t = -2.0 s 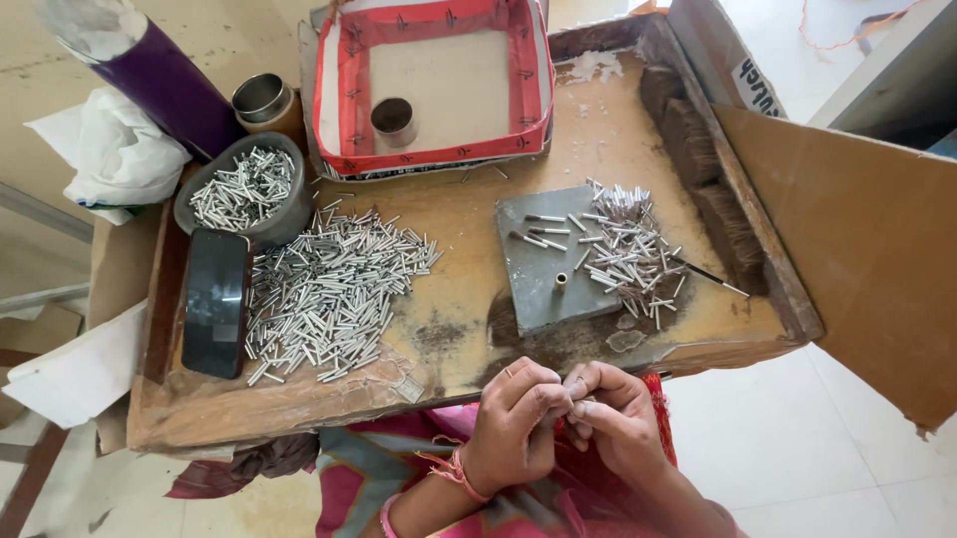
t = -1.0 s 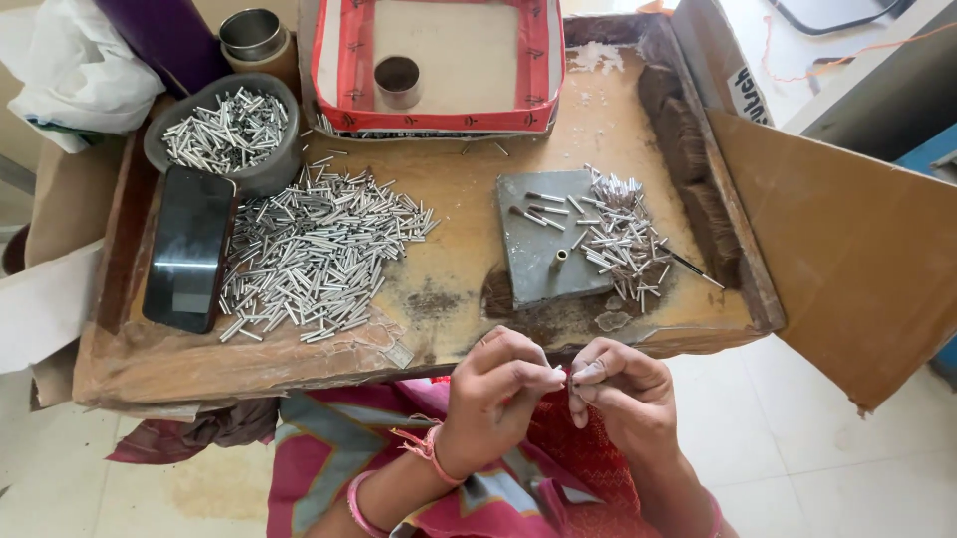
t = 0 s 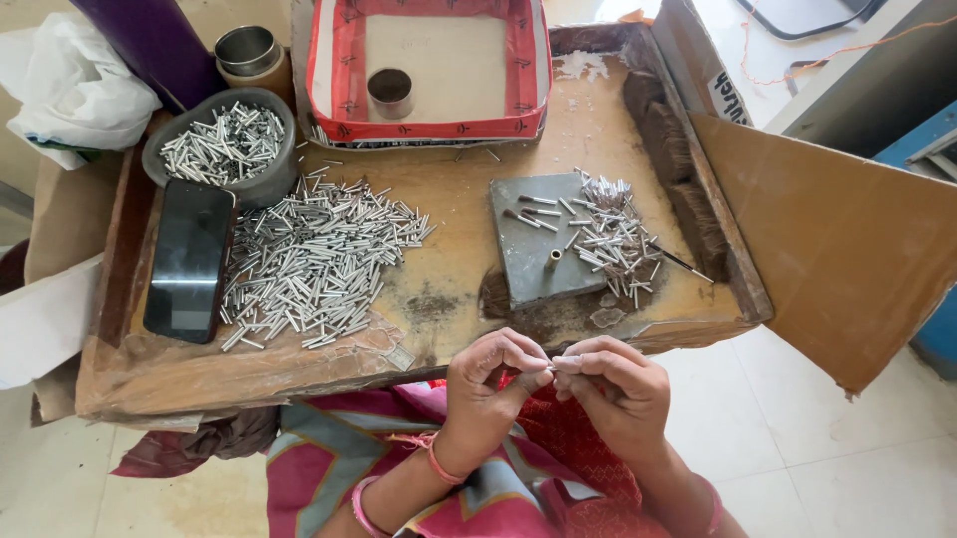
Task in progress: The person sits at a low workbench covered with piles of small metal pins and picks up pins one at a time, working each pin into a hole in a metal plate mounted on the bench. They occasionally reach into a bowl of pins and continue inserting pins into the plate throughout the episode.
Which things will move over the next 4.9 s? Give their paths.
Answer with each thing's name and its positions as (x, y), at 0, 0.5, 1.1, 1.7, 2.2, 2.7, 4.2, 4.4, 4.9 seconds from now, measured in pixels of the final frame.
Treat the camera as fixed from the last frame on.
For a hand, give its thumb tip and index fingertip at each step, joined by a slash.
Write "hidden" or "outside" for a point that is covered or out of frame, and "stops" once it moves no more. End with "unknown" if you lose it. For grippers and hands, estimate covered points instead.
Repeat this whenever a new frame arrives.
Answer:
small silver metal tube: (550, 366) (555, 368) (559, 377) (567, 393) (560, 397) (561, 405) hidden hidden hidden
left hand: (546, 375)/(536, 371) (543, 367)/(537, 369) (554, 377)/(545, 383) (559, 389)/(551, 395) (559, 401)/(540, 398) (555, 402)/(537, 410) (496, 286)/(498, 278) (501, 265)/(496, 255) (473, 302)/(476, 281)
right hand: (569, 375)/(567, 366) (572, 374)/(567, 359) (568, 385)/(570, 370) (575, 398)/(583, 387) (567, 403)/(573, 392) (568, 409)/(573, 399) (556, 272)/(556, 257) (511, 298)/(503, 283) (498, 301)/(494, 287)

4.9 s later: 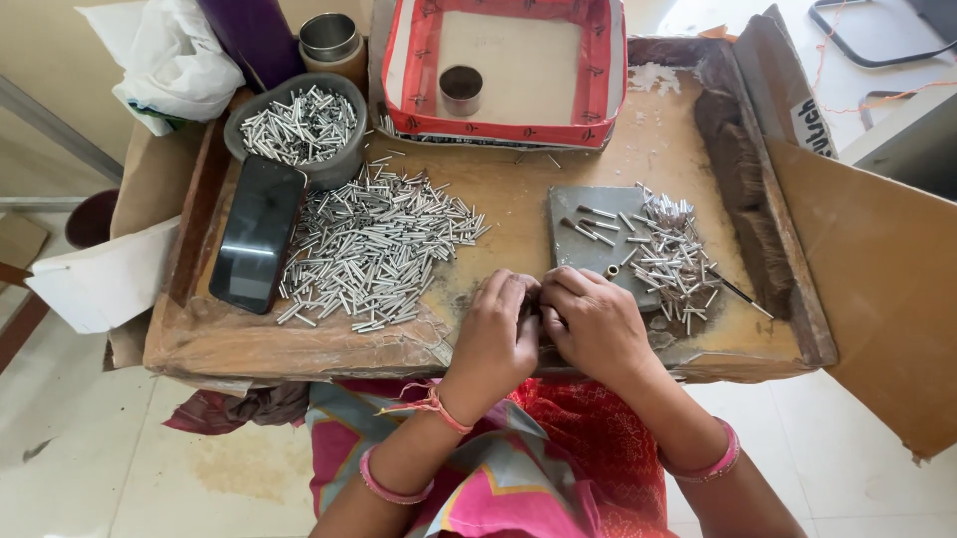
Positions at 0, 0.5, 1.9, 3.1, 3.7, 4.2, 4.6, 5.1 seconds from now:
tuft of brown bristles: hidden (550, 300) (570, 361) (526, 360) (535, 361) (545, 334) (561, 352) (584, 378)
left hand: (524, 311)/(531, 290) (536, 307)/(534, 297) (553, 365)/(562, 359) (522, 367)/(518, 363) (394, 302)/(399, 293) (516, 344)/(529, 330) (548, 360)/(560, 346) (565, 401)/(578, 385)
right hand: (548, 312)/(546, 298) (578, 318)/(580, 309) (572, 390)/(573, 379) (522, 383)/(524, 367) (547, 361)/(544, 352) (552, 348)/(549, 343) (583, 346)/(572, 347) (592, 401)/(586, 383)

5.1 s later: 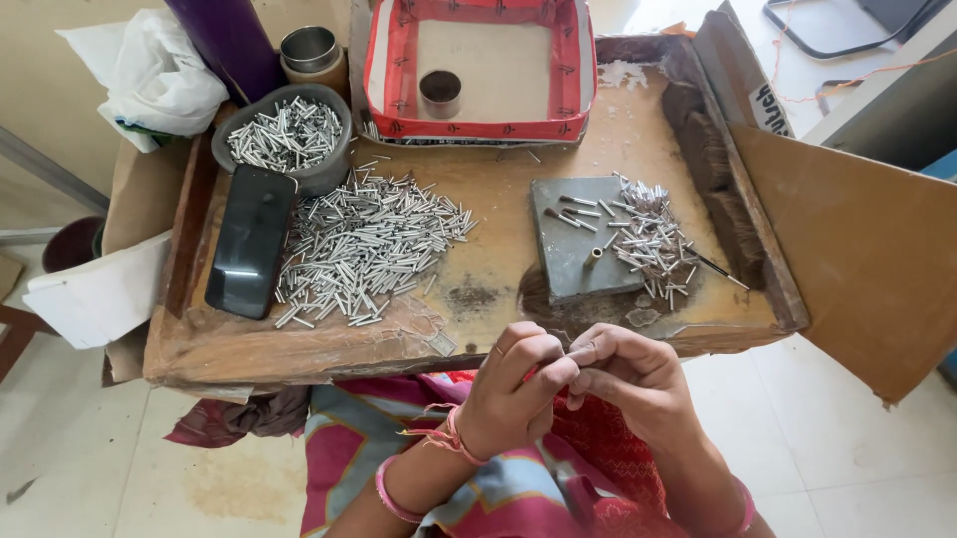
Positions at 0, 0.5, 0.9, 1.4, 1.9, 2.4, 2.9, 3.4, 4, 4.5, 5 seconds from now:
small silver metal tube: (570, 356) (582, 366) (584, 368) (586, 374) (584, 372) (592, 374) (588, 364) (587, 359) (593, 356) (599, 366) (601, 374)
tuft of brown bristles: (577, 359) (592, 367) (593, 370) hidden hidden hidden hidden hidden hidden hidden hidden
left hand: (561, 379)/(572, 361) (575, 373)/(562, 365) (579, 377)/(566, 372) (581, 384)/(569, 374) (582, 379)/(573, 376) (586, 374)/(578, 382) (589, 367)/(577, 374) (593, 360)/(579, 367) (588, 355)/(580, 362) (589, 359)/(578, 374) (593, 373)/(579, 377)
right hand: (587, 379)/(580, 363) (606, 377)/(604, 371) (607, 373)/(603, 369) (599, 377)/(600, 368) (598, 381)/(595, 366) (598, 383)/(596, 366) (602, 375)/(595, 366) (597, 370)/(591, 363) (601, 364)/(599, 353) (606, 373)/(605, 353) (605, 380)/(600, 363)

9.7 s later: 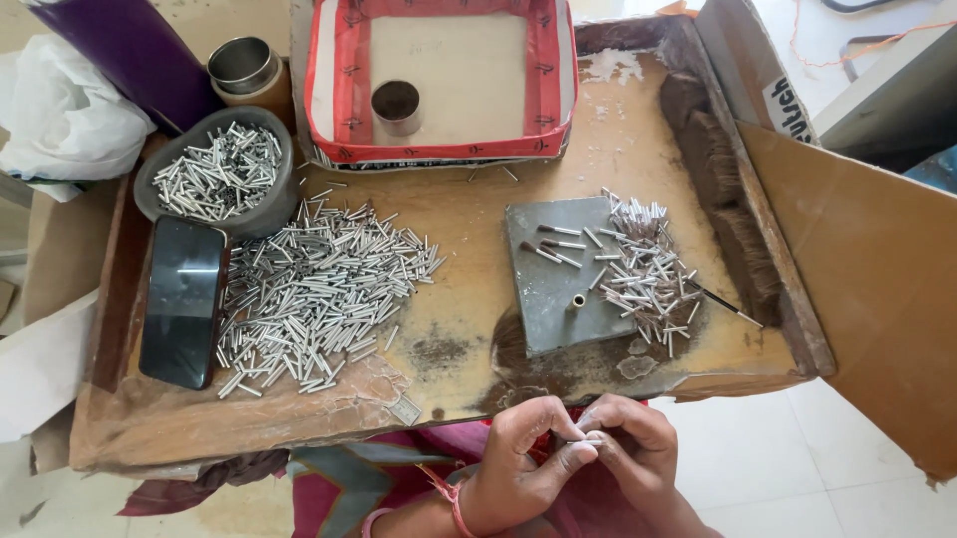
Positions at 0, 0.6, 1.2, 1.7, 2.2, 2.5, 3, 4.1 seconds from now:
small silver metal tube: (589, 441) (585, 432) (588, 440) (595, 464) (546, 453) (522, 431) (522, 422) (555, 443)
left hand: (594, 452)/(572, 443) (582, 439)/(568, 442) (586, 449)/(566, 445) (592, 479)/(568, 470) (551, 460)/(535, 469) (521, 430)/(506, 445) (521, 423)/(502, 433) (553, 466)/(529, 459)
right hand: (593, 436)/(588, 427) (592, 441)/(590, 429) (600, 440)/(601, 431) (605, 460)/(609, 453) (571, 486)/(576, 462) (527, 497)/(539, 426) (530, 477)/(537, 417) (568, 451)/(563, 440)

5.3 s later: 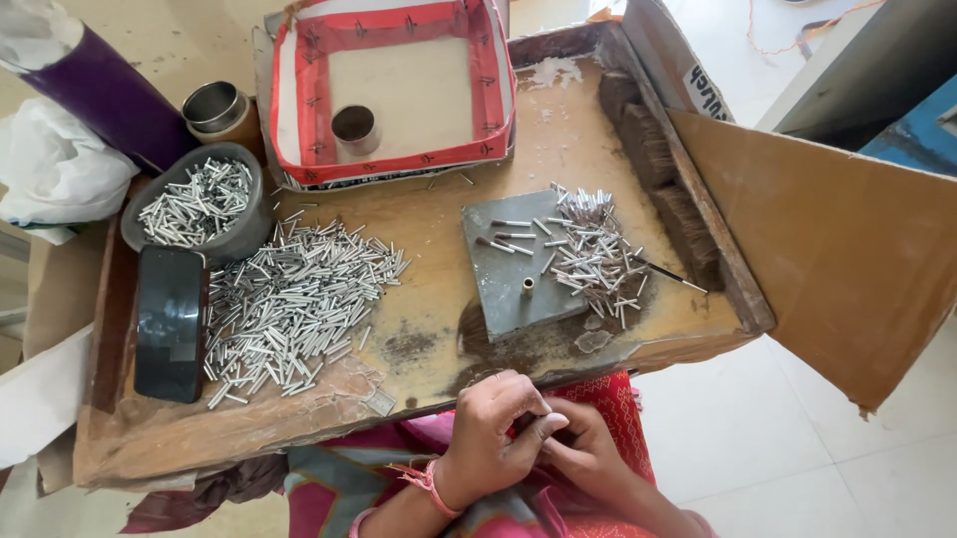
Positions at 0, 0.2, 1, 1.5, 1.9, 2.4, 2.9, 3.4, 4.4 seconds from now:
small silver metal tube: hidden hidden (557, 425) (553, 425) hidden hidden hidden hidden (577, 428)
left hand: (561, 422)/(537, 413) (559, 416)/(539, 410) (552, 432)/(537, 428) (547, 434)/(537, 432) (549, 433)/(535, 427) (554, 433)/(536, 424) (553, 434)/(535, 423) (547, 421)/(534, 415) (566, 434)/(559, 430)
right hand: (538, 436)/(524, 419) (541, 436)/(531, 414) (562, 435)/(559, 433) (553, 437)/(558, 433) (547, 435)/(546, 424) (538, 440)/(526, 428) (539, 444)/(527, 428) (540, 434)/(532, 416) (582, 435)/(586, 430)

